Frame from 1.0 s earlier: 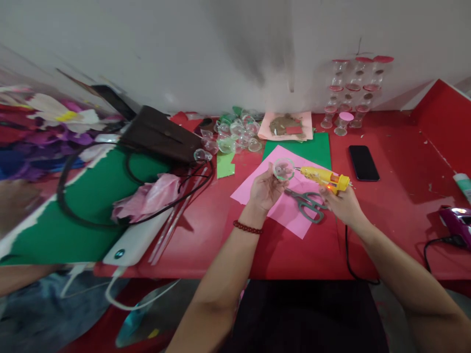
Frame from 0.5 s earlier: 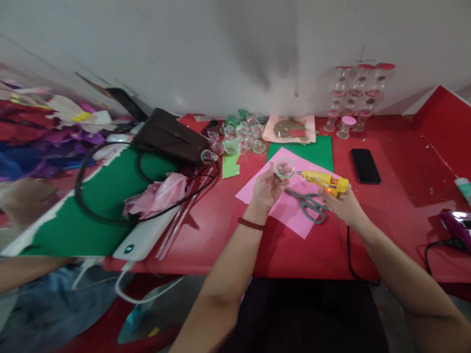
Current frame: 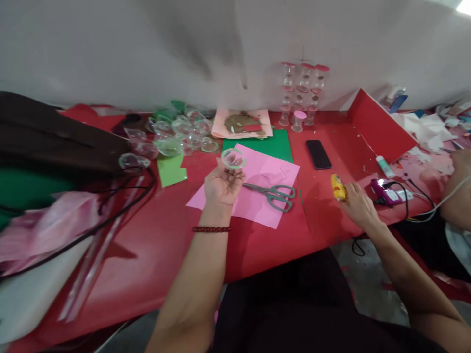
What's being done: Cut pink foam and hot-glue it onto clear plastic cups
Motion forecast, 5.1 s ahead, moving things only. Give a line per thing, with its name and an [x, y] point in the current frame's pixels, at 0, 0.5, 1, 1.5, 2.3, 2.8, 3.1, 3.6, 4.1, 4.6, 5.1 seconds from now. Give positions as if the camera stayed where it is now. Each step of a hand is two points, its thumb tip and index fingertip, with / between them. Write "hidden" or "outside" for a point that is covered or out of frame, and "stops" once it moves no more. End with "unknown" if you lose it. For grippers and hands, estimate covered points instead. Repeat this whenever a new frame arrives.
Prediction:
clear plastic cup: [233, 160] [233, 160] [236, 161] [242, 164] [243, 163] [265, 165] [265, 166] [267, 169] [262, 170] [251, 168] [249, 166]
small clear plastic sheet: [280, 174] [280, 174] [280, 174] [266, 173] [273, 166] [270, 163] [268, 164] [267, 167] [261, 167] [255, 164] [246, 161]
left hand: [224, 158]/[229, 161] [222, 154]/[229, 162] [225, 157]/[234, 158] [233, 157]/[239, 161] [247, 162]/[244, 156] [266, 172]/[261, 161] [265, 172]/[262, 162] [269, 177]/[265, 163] [262, 174]/[260, 158] [253, 168]/[242, 167] [250, 166]/[240, 165]
right hand: [337, 197]/[339, 191] [330, 186]/[334, 176] [268, 174]/[279, 163] [267, 177]/[276, 171] [286, 159]/[285, 169] [278, 164]/[283, 177] [275, 169]/[275, 177] [264, 174]/[271, 171] [264, 174]/[268, 167] [288, 158]/[296, 151] [308, 152]/[321, 144]

